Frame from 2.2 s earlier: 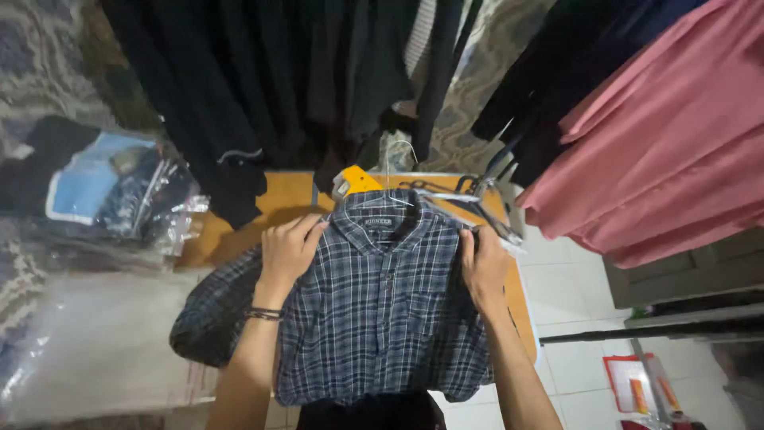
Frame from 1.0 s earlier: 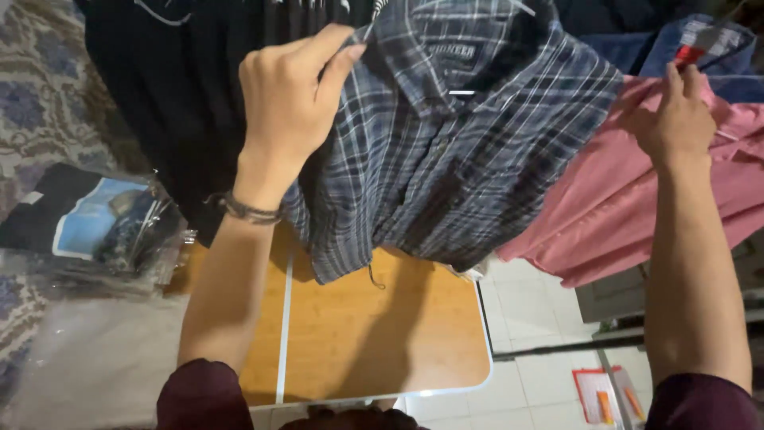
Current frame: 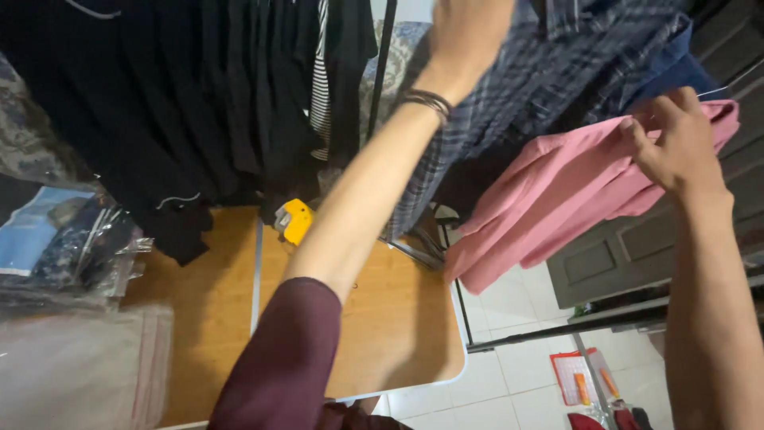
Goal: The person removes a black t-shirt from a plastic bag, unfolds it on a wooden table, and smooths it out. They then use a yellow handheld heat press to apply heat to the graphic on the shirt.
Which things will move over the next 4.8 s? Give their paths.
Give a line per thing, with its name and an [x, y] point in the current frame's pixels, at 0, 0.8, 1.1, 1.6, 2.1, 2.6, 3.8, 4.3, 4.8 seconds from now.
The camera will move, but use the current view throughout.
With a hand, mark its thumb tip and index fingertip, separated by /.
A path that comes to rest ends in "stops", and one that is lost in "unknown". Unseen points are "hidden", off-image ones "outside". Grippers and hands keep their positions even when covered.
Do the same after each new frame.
plaid shirt on a hanger: [525, 84] [633, 112] [623, 119] [568, 150] [366, 251] stops
pink shirt on a hanger: [573, 191] [599, 217] [594, 215] [575, 242] [201, 399] stops
left hand: outside/[516, 2] [613, 88]/[610, 85] [606, 97]/[599, 93] [523, 145]/[531, 124] [298, 258]/[303, 253] [232, 318]/[233, 309] [215, 309]/[217, 305] [209, 315]/[211, 311] [207, 320]/[209, 315]
right hand: [631, 127]/[646, 124] [621, 151]/[632, 144] [630, 150]/[636, 141] [628, 191]/[660, 156] [337, 276]/[345, 247] [272, 319]/[276, 301] [240, 315]/[243, 309] [235, 318]/[237, 309] [231, 321]/[232, 312]

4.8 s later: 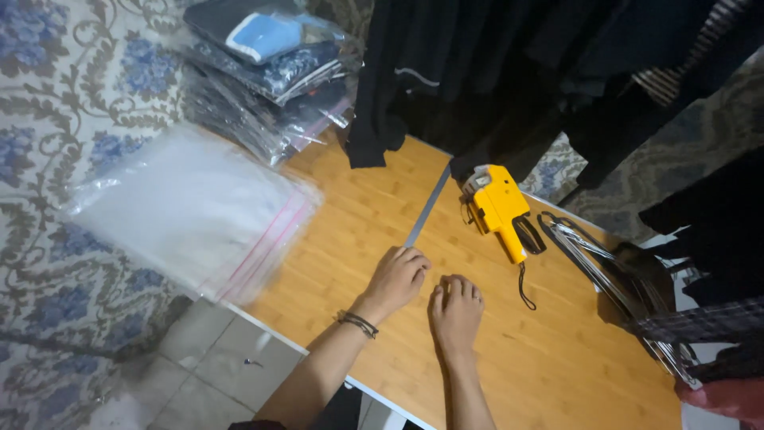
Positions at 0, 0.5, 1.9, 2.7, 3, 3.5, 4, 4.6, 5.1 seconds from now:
black t-shirt with blue 1989 print: [248, 31] [248, 31] [280, 60] [420, 272] [450, 295] [457, 300] [425, 268] [426, 248] [423, 252]
clear plastic shirt bag: [242, 31] [242, 31] [265, 47] [406, 262] [434, 287] [450, 295] [406, 281] [425, 266] [418, 268]
left hand: [422, 271]/[425, 267] [414, 258]/[416, 251] [277, 84]/[283, 57] [453, 346]/[457, 314] [450, 373]/[458, 341] [382, 288]/[394, 275] [386, 356]/[390, 333] [388, 327]/[392, 310] [399, 345]/[404, 330]
right hand: [439, 288]/[444, 280] [422, 286]/[432, 272] [336, 91]/[334, 30] [463, 291]/[465, 267] [501, 310]/[491, 280] [463, 314]/[482, 291] [452, 280]/[473, 250] [450, 260]/[468, 232] [431, 310]/[441, 284]

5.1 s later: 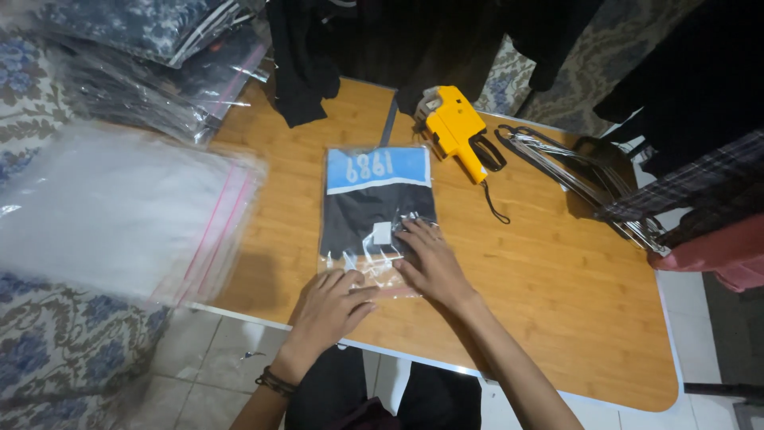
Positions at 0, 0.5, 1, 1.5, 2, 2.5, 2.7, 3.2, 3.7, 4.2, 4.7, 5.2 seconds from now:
black t-shirt with blue 1989 print: [378, 203] [358, 191] [365, 196] [365, 194] [365, 197] [368, 199] [366, 199] [366, 197] [369, 198] [369, 198] [371, 195] [375, 194]
clear plastic shirt bag: [378, 221] [361, 200] [370, 205] [372, 202] [372, 207] [374, 211] [371, 212] [372, 210] [373, 208] [376, 204] [383, 210] [386, 201]
left hand: [372, 308]/[374, 291] [386, 267]/[385, 264] [417, 258]/[414, 248] [424, 236]/[415, 233] [429, 225]/[424, 232] [425, 229]/[424, 232] [427, 229]/[424, 232] [426, 229]/[421, 230] [419, 222]/[415, 225] [398, 194]/[398, 204] [438, 240]/[427, 230] [383, 188]/[379, 186]
right hand: [398, 261]/[401, 233] [410, 224]/[416, 197] [429, 234]/[430, 236] [428, 228]/[424, 233] [425, 236]/[427, 243] [429, 239]/[428, 244] [427, 234]/[426, 244] [429, 233]/[426, 242] [445, 233]/[445, 240] [462, 231]/[460, 236] [436, 244]/[434, 242] [454, 235]/[464, 223]

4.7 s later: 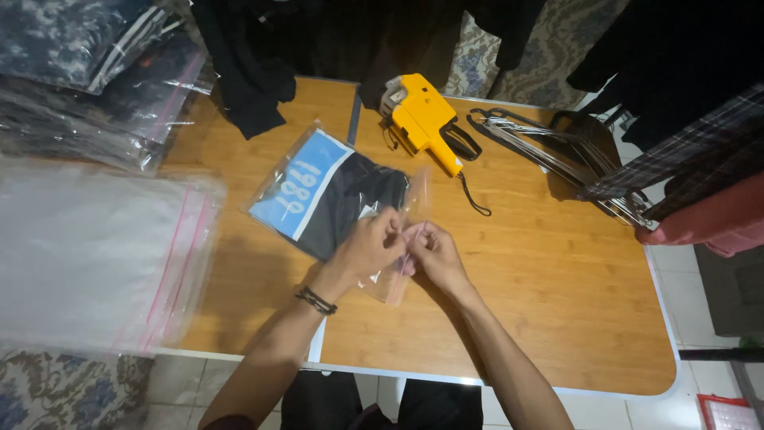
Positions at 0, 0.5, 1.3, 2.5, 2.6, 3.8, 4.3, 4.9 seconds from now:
black t-shirt with blue 1989 print: [331, 197] [334, 196] [329, 205] [329, 206] [327, 204] [335, 212] [394, 250] [499, 269]
clear plastic shirt bag: [346, 211] [346, 202] [349, 214] [344, 217] [344, 217] [351, 223] [341, 220] [313, 224]
left hand: [405, 236]/[393, 228] [339, 189]/[335, 188] [382, 224]/[375, 208] [333, 184]/[327, 170] [333, 184]/[326, 170] [256, 176]/[257, 168] [248, 180]/[250, 172] [204, 201]/[198, 196]
right hand: [407, 239]/[405, 237] [424, 229]/[433, 215] [441, 210]/[434, 211] [382, 284]/[390, 283] [389, 292]/[396, 292] [385, 260]/[363, 241] [448, 294]/[433, 276] [571, 314]/[539, 285]

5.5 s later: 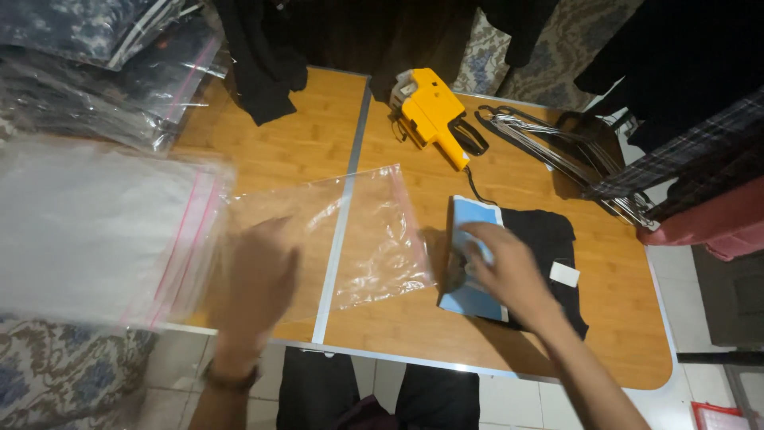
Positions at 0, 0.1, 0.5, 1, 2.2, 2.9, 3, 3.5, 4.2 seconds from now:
left hand: [295, 251]/[286, 226] [348, 224]/[353, 199] [387, 195]/[391, 170] [389, 197]/[395, 174] [389, 197]/[392, 170] [390, 200]/[393, 172] stops
right hand: [473, 248]/[465, 227] [433, 232]/[426, 208] [395, 210]/[397, 195] [394, 210]/[399, 192] [392, 211]/[399, 180] [394, 222]/[401, 193] [392, 226]/[402, 198] [384, 235]/[405, 201] [387, 251]/[409, 214]

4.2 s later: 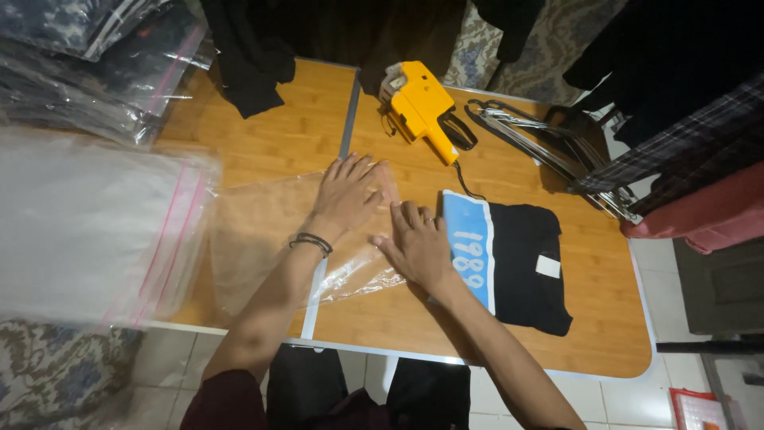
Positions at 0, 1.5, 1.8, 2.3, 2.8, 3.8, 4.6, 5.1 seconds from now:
clear plastic shirt bag: [310, 239] [313, 236] [312, 234] [312, 231] [328, 232] [321, 242] [325, 241] [315, 235]
left hand: [380, 195]/[377, 162] [377, 188]/[374, 155] [375, 185]/[373, 153] [370, 174]/[372, 148] [273, 136]/[282, 116] [277, 227]/[253, 193] [287, 224]/[257, 193] [207, 211]/[187, 181]
right hand: [375, 242]/[397, 205] [387, 279]/[410, 234] [396, 289]/[415, 246] [393, 293]/[416, 245] [401, 283]/[423, 250] [337, 265]/[359, 223] [337, 235]/[358, 191] [393, 197]/[401, 179]

